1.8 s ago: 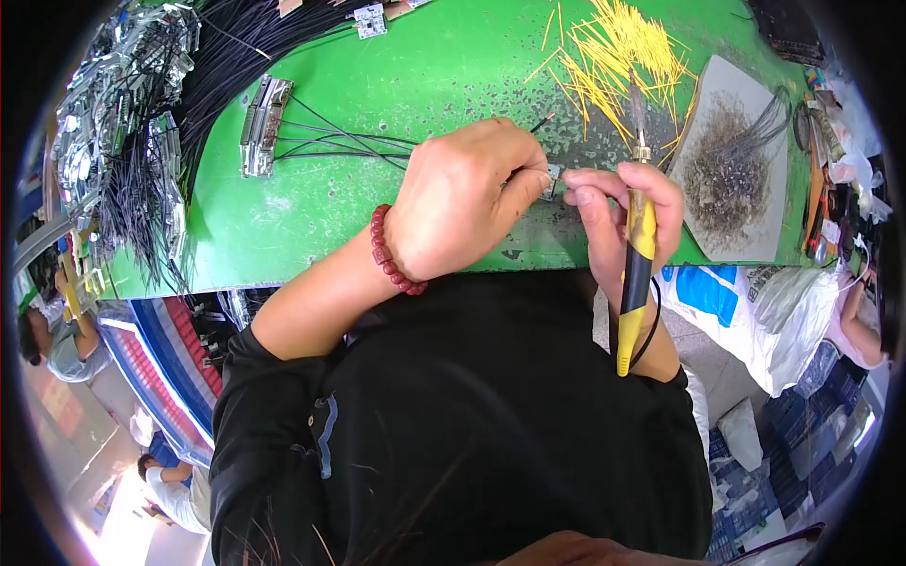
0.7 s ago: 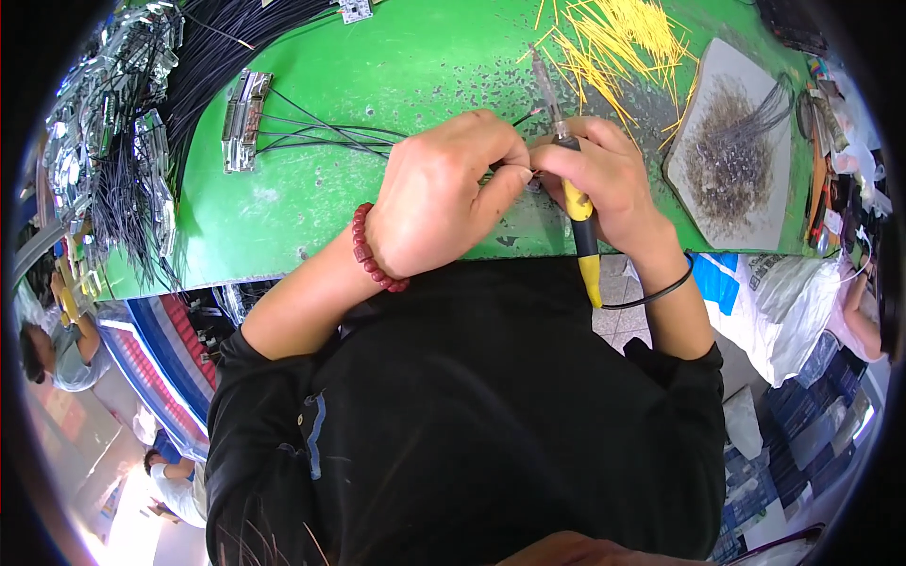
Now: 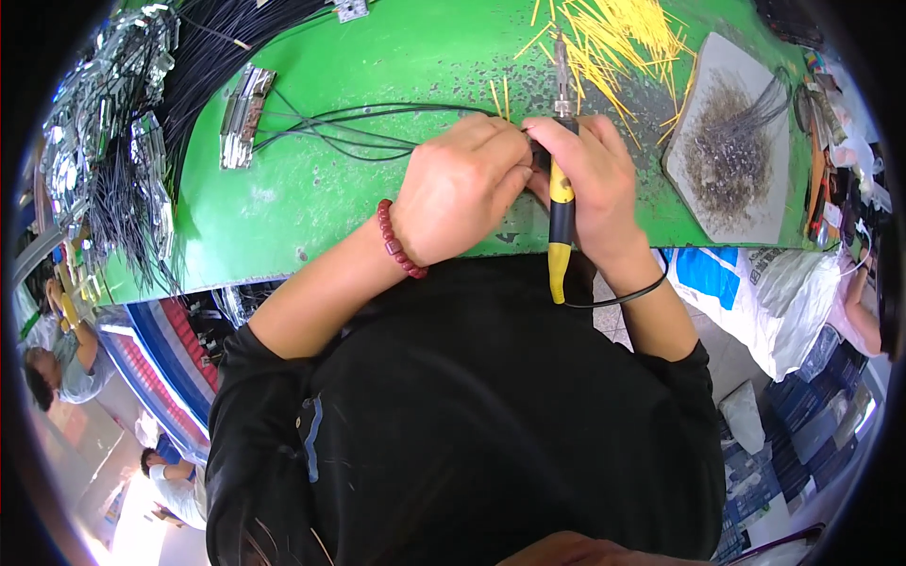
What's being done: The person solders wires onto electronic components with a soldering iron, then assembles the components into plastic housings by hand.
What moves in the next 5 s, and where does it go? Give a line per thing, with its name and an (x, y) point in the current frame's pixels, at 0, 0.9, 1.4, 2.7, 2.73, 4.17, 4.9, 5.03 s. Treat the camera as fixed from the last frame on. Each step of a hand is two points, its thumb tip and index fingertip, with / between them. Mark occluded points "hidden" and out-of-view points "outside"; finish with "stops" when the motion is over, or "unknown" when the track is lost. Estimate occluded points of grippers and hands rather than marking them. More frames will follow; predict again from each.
yellow and black soldering iron: (562, 184) (757, 237) (720, 244) (650, 244) (650, 244) (640, 238) (637, 182) (603, 160)
small circuit board with black wires: (537, 158) (517, 155) (525, 153) stops
left hand: (521, 172)/(517, 164) (500, 165)/(501, 161) (509, 161)/(506, 158) (509, 164)/(510, 158) (509, 164)/(510, 157) (506, 155)/(500, 154) stops
right hand: (533, 163)/(527, 122) (739, 192)/(745, 186) (705, 214)/(702, 207) (616, 221)/(626, 206) (617, 221)/(626, 206) (599, 211)/(610, 195) (582, 132)/(599, 101) (551, 118)/(563, 77)

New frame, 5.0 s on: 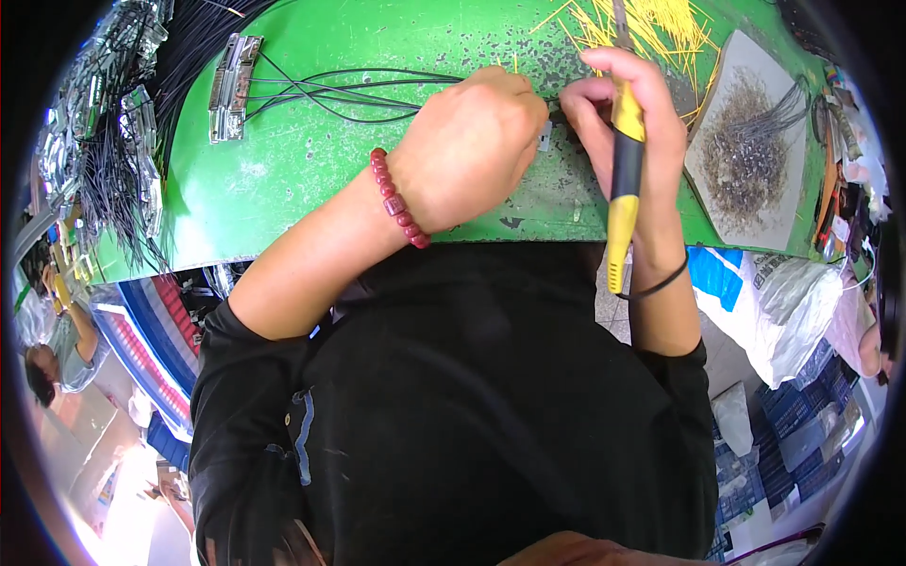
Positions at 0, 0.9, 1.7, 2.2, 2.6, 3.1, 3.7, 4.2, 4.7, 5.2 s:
yellow and black soldering iron: (626, 149) (623, 193) (612, 182) (685, 203) (672, 229) (664, 224) (672, 228) (672, 226) (663, 224) (671, 227)
right hand: (572, 99)/(590, 57) (567, 144)/(597, 112) (554, 141)/(573, 105) (684, 184)/(654, 117) (646, 208)/(655, 187) (623, 196)/(640, 182) (645, 203)/(652, 185) (642, 202)/(650, 183) (622, 195)/(638, 179) (641, 202)/(652, 186)

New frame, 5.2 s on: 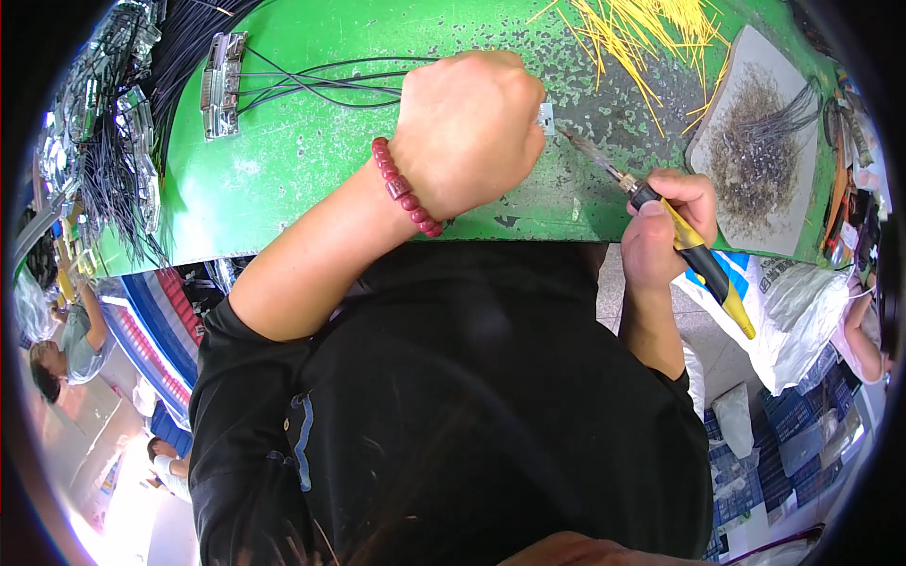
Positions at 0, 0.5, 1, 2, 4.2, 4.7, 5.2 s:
yellow and black soldering iron: (675, 229) (677, 234) (784, 260) (761, 257) (676, 212) (686, 210) (577, 156)
right hand: (644, 202)/(657, 185) (647, 205)/(657, 190) (783, 225)/(788, 225) (756, 219)/(761, 218) (635, 174)/(649, 166) (653, 170)/(673, 148) (557, 145)/(535, 103)

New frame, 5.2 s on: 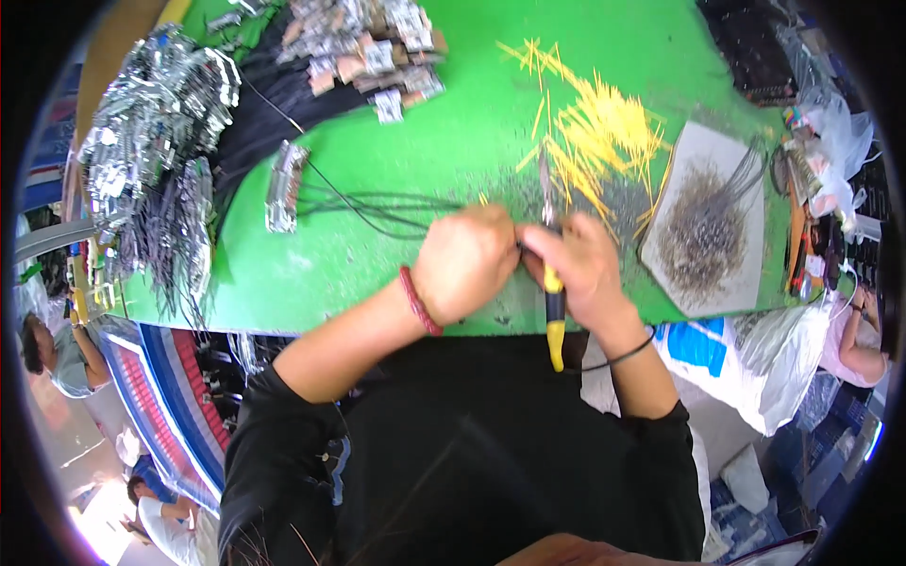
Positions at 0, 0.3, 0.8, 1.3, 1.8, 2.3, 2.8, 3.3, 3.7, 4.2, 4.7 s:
yellow and black soldering iron: (552, 269) (588, 275) (762, 104) (697, 231) (697, 197) (570, 132) (576, 140) (588, 183) (574, 272) (587, 287) (585, 285)
small circuit board with black wires: (520, 246) (511, 263) stops
black plastic toy car housing: hidden (746, 4) (753, 21) (645, 8) (525, 110) (503, 135) (500, 135) (459, 166) stops
left hand: (512, 250)/(500, 250) (485, 267)/(488, 253) (467, 242)/(468, 230) (599, 71)/(537, 13) (427, 90)/(499, 34) (354, 174)/(380, 147) (505, 206)/(510, 149) (497, 246)/(501, 233) (509, 258)/(502, 255) stops
right hand: (538, 261)/(521, 232) (579, 235)/(575, 204) (761, 87)/(760, 86) (678, 199)/(687, 186) (654, 166)/(651, 144) (559, 98)/(534, 80) (561, 111)/(541, 99) (566, 148)/(551, 122) (526, 246)/(547, 217) (538, 255)/(560, 233) (536, 254)/(552, 227)

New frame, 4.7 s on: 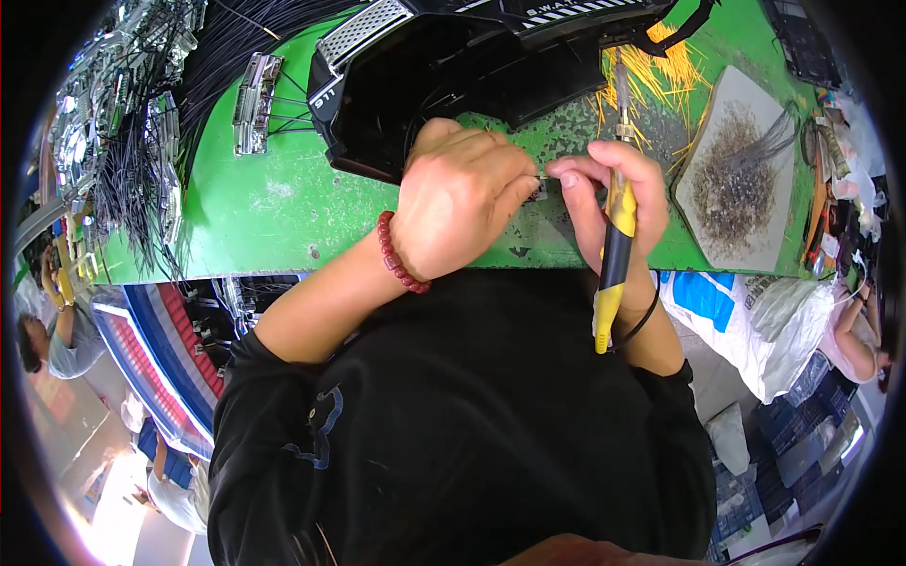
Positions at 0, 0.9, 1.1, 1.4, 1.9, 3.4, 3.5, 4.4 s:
yellow and black soldering iron: (620, 216) (619, 233) (625, 235) (637, 227) (604, 207) (761, 291) (767, 299) (768, 279)
left hand: (529, 179)/(523, 177) (525, 169)/(515, 172) (527, 169)/(520, 174) (527, 178)/(517, 176) (525, 178)/(516, 176) (514, 167)/(508, 174) stops
right hand: (562, 175)/(586, 145) (569, 190)/(589, 159) (571, 191)/(596, 158) (582, 176)/(607, 143) (549, 170)/(566, 138) (781, 284)/(768, 224) (780, 277)/(770, 230) (762, 235)/(765, 234)

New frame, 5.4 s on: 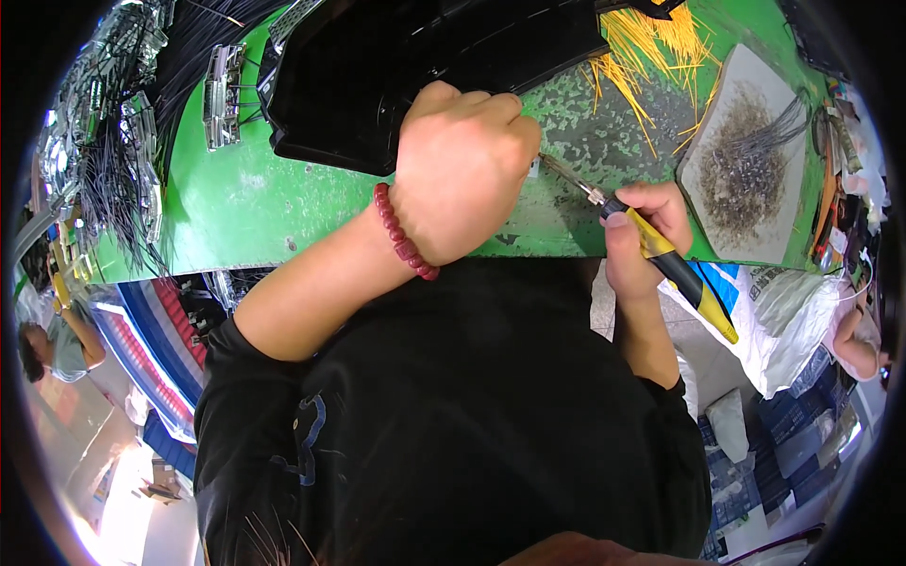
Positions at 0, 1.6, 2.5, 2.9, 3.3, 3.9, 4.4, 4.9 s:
yellow and black soldering iron: (648, 238) (654, 254) (660, 255) (650, 251) (614, 220) (605, 210) stops
small circuit board with black wires: (534, 166) (537, 166) (535, 166) (533, 161) (557, 148) (560, 145) (558, 143) (557, 132)
left hand: (518, 146)/(506, 155) (520, 142)/(508, 154) (518, 144)/(507, 156) (514, 146)/(506, 153) (529, 152)/(525, 145) (538, 136)/(546, 113) (576, 52)/(570, 46) (528, 185)/(583, 193)
right hand: (605, 213)/(620, 198) (614, 230)/(631, 210) (630, 230)/(645, 209) (609, 195)/(623, 158) (560, 166)/(593, 138) (572, 165)/(579, 155) (578, 167)/(579, 155) (577, 174)/(585, 150)

